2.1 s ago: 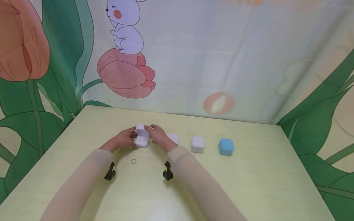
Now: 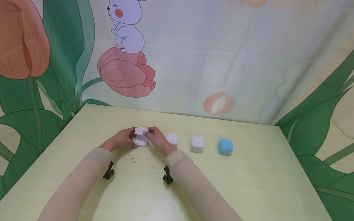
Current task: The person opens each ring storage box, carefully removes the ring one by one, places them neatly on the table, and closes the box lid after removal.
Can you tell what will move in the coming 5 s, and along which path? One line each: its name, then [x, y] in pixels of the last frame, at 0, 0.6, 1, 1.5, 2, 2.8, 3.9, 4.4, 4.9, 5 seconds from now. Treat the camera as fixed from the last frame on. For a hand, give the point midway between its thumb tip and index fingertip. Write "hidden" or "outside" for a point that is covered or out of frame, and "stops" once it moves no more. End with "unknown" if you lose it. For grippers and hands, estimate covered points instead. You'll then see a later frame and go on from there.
left hand: [139, 134] [138, 133] [139, 135] [140, 135] [139, 135] [139, 135] [132, 131] [127, 130] [133, 140] [137, 141]
right hand: [146, 128] [145, 132] [145, 133] [144, 135] [144, 135] [144, 134] [148, 134] [153, 140] [163, 145] [164, 146]

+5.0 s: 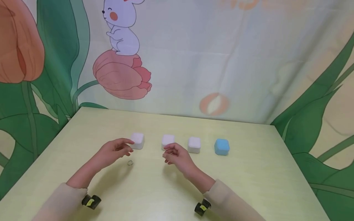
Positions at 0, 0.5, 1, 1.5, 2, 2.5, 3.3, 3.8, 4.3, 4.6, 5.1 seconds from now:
left hand: [134, 143] [148, 144] [160, 143] [160, 139] stops
right hand: [162, 147] [169, 148] [176, 139] [176, 133] [176, 132] [175, 132] [169, 136] stops

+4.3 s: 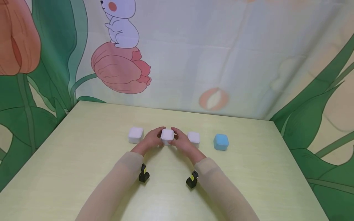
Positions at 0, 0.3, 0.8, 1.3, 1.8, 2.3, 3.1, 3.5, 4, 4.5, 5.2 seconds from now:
right hand: [167, 132] [167, 132] [167, 131] [167, 130] [168, 129] [167, 127] [168, 125] [170, 123] [169, 123] [171, 125] [172, 127]

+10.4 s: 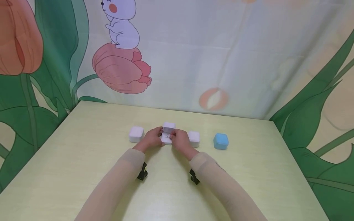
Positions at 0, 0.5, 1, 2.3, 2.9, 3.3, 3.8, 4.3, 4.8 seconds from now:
small silver ring: [168, 136] [169, 135] [167, 135] [167, 144] [166, 151] [166, 153] [164, 154] stops
right hand: [167, 134] [169, 134] [167, 133] [166, 140] [165, 146] [165, 148] stops

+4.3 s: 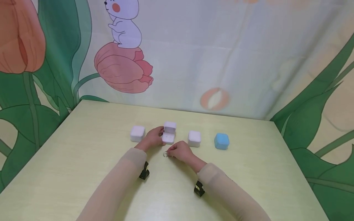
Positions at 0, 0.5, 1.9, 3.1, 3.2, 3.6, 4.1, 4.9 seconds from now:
right hand: [165, 149] [165, 150] [164, 151] [172, 126] [172, 123] [172, 116] [171, 119] [171, 122]

